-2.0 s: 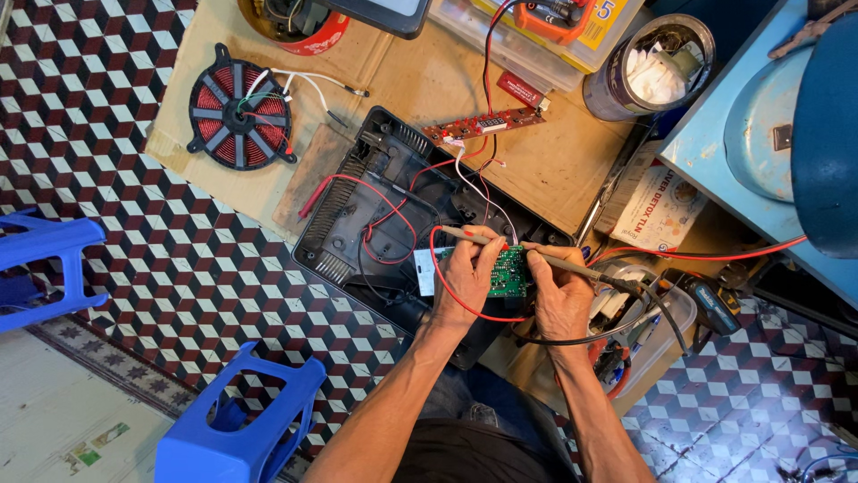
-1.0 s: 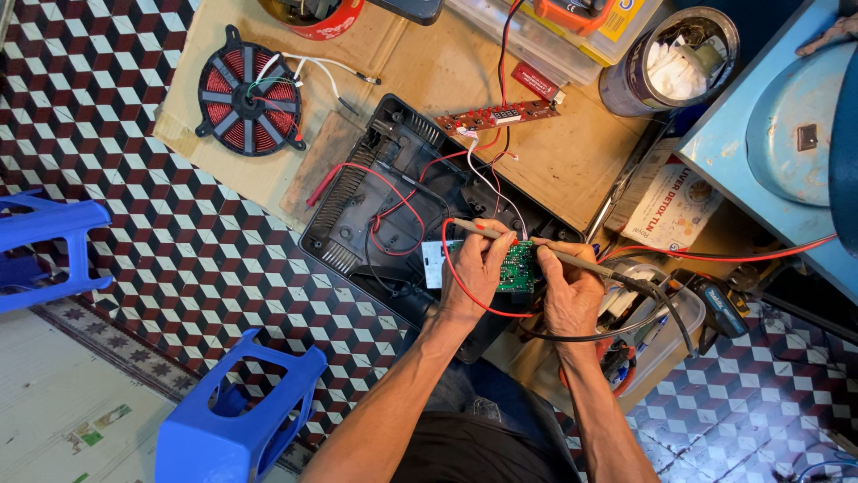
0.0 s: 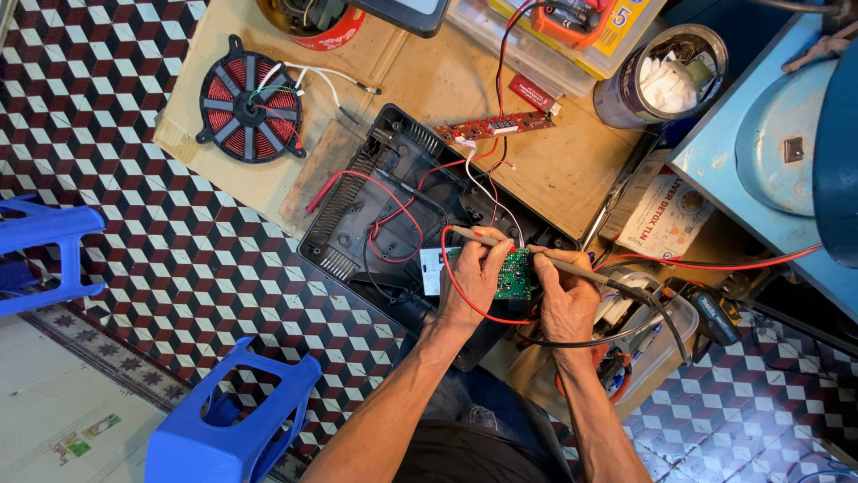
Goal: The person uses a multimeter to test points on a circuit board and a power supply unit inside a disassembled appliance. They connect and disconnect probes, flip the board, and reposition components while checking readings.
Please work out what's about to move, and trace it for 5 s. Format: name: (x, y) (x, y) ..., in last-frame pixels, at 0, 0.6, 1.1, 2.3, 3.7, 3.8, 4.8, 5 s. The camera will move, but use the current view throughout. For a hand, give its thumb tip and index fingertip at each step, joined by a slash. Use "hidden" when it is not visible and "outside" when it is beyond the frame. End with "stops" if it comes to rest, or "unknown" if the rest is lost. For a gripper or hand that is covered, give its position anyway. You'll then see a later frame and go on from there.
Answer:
green circuit board with heatsink: (504, 275) (504, 275) (504, 275) (504, 275) (463, 290) (462, 289) (472, 315) (494, 319)
test probe with red lead: (483, 239) (483, 238) (481, 239) (549, 349) (555, 321) (551, 308) (597, 308) (601, 317)
test probe with black lead: (575, 270) (579, 271) (578, 272) (609, 374) (560, 336) (552, 324) (613, 321) (612, 330)
left hand: (506, 246)/(500, 246) (506, 246)/(501, 247) (506, 246)/(502, 247) (524, 331)/(547, 307) (421, 292)/(422, 236) (421, 290)/(420, 238) (426, 301)/(423, 283) (440, 305)/(440, 288)
right hand: (541, 259)/(545, 256) (542, 259)/(544, 255) (542, 260)/(544, 258) (590, 351)/(561, 366) (542, 308)/(530, 301) (534, 299)/(528, 291) (564, 295)/(560, 276) (578, 300)/(555, 293)

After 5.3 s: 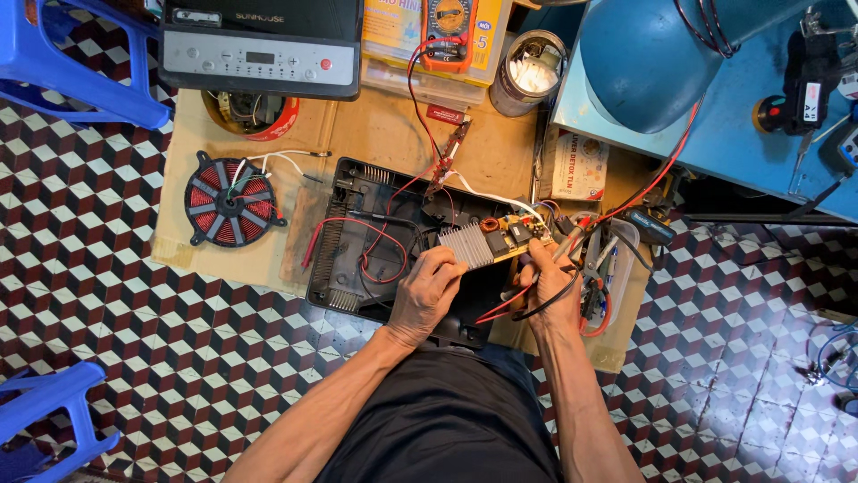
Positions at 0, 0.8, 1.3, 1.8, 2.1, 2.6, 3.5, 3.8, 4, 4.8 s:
green circuit board with heatsink: (493, 239) (498, 234) (509, 234) (511, 238) (511, 237) (508, 238) (510, 225) (513, 223) (513, 226) (511, 234)
left hand: (458, 276)/(461, 265) (371, 309)/(362, 294) (398, 312)/(392, 297) (368, 292)/(370, 284) (314, 284)/(315, 276) (429, 268)/(426, 258) (463, 259)/(458, 237) (425, 294)/(418, 271) (401, 304)/(394, 282) (434, 259)/(433, 246)
right hand: (536, 241)/(536, 253) (534, 241)/(539, 246) (553, 238)/(561, 246) (555, 242)/(563, 250) (553, 241)/(562, 251) (550, 242)/(557, 251) (537, 240)/(542, 240) (544, 237)/(551, 235) (548, 239)/(559, 244) (550, 237)/(560, 244)

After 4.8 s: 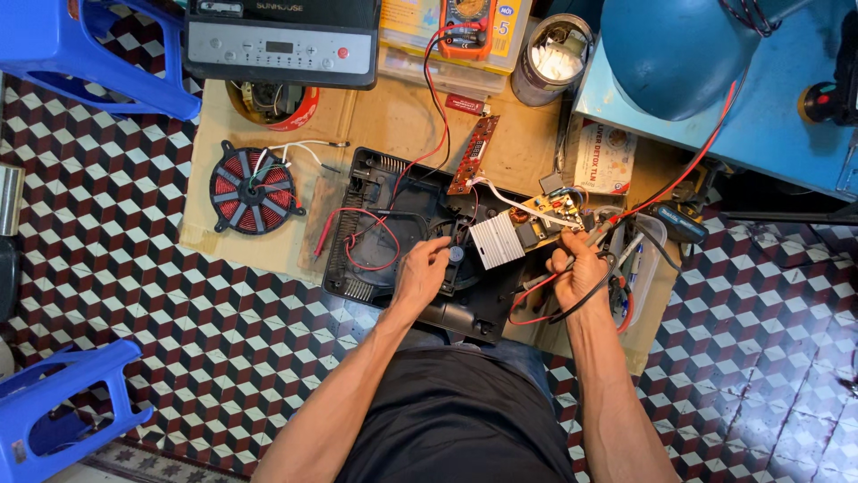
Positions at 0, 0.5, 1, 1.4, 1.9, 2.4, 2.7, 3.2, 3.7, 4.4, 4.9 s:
green circuit board with heatsink: (524, 228) (523, 226) (520, 225) (517, 225) (517, 226) (515, 222) (515, 224) (515, 222) (527, 225) (544, 208) (536, 211)
test probe with red lead: (598, 235) (597, 230) (592, 228) (588, 226) (587, 227) (584, 225) (583, 225) (582, 225) (581, 229) (587, 226) (598, 225)
thin fan wire with white connector: hidden (467, 205) (471, 204) (445, 233) (472, 210) (463, 200) (451, 213) (466, 229) (528, 215) (547, 202) (501, 195)
left hand: (446, 251)/(445, 239) (470, 208)/(465, 202) (483, 201)/(480, 209) (445, 241)/(438, 242) (476, 206)/(473, 205) (461, 208)/(467, 198) (451, 214)/(450, 213) (460, 226)/(464, 220) (529, 219)/(528, 214) (544, 208)/(545, 198) (498, 203)/(495, 195)
right hand: (567, 232)/(577, 240) (565, 229)/(574, 241) (560, 227)/(568, 237) (555, 228)/(558, 229) (556, 228)/(564, 230) (556, 226)/(563, 230) (554, 226)/(562, 231) (555, 227)/(562, 231) (552, 229)/(552, 228) (554, 229)/(552, 223) (567, 222)/(565, 216)

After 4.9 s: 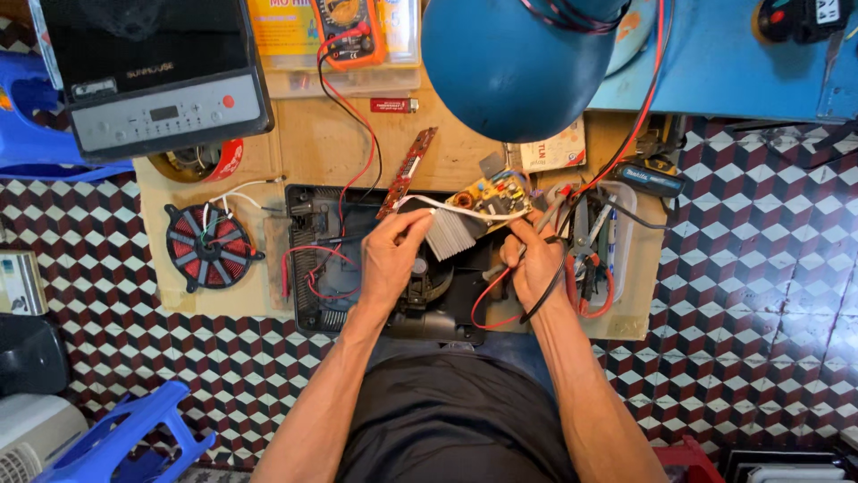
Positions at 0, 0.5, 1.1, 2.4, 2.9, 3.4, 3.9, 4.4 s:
green circuit board with heatsink: (477, 216) (485, 225) (478, 272) (481, 268) (482, 268) (481, 273) (479, 275) (469, 264)
test probe with red lead: (547, 217) (558, 225) (531, 247) (525, 240) (519, 240) (510, 239) stops
test probe with black lead: (560, 224) (570, 241) (545, 252) (541, 246) (534, 251) (521, 259) stops
thin fan wire with white connector: (429, 215) (383, 255) (467, 256) (489, 244) (488, 243) (489, 241) (490, 238) (435, 245)
left hand: (426, 225)/(424, 215) (371, 261)/(375, 249) (459, 267)/(461, 253) (487, 247)/(483, 243) (488, 244)/(485, 240) (486, 243)/(483, 240) (490, 242)/(484, 239) (467, 355)/(447, 310)
right hand: (512, 222)/(511, 214) (521, 231)/(520, 228) (500, 265)/(498, 256) (496, 259)/(494, 251) (495, 256)/(495, 250) (493, 256)/(491, 257) (492, 259)/(491, 265) (490, 261)/(499, 247)

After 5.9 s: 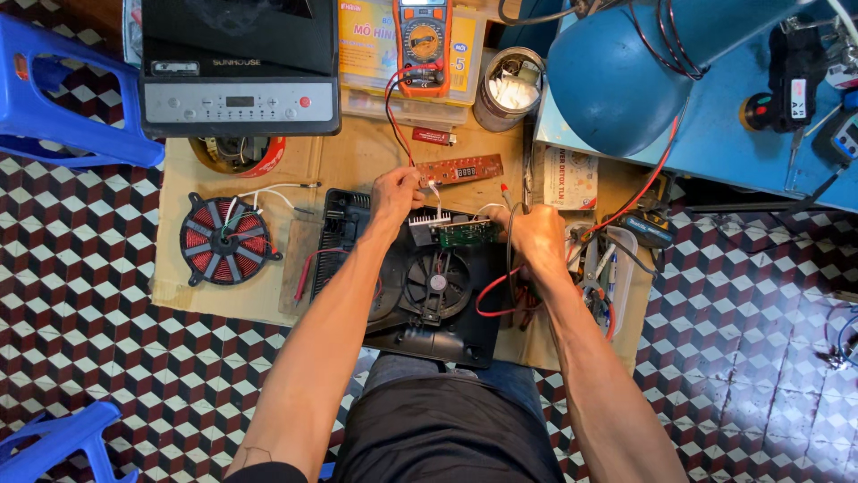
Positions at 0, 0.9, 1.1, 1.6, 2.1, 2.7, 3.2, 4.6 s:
red display board strip: (459, 172) (462, 197) stops
test probe with red lead: (509, 208) (516, 254) (499, 258) (401, 271) (464, 353) (514, 381) (444, 266) (466, 232)
test probe with black lead: (513, 225) (527, 263) (515, 258) (552, 302) (572, 289) (514, 299) (565, 260) (556, 214)
left hand: (418, 173)/(421, 174) (473, 269)/(480, 241) (493, 265)/(506, 239) (420, 259)/(416, 242) (492, 343)/(496, 330) (531, 346)/(526, 323) (465, 250)/(465, 237) (492, 220)/(489, 214)
right hand: (496, 214)/(515, 233) (512, 266)/(514, 265) (496, 281)/(505, 270) (572, 274)/(545, 279) (572, 274)/(559, 275) (499, 294)/(495, 278) (543, 253)/(540, 243) (525, 209)/(527, 204)

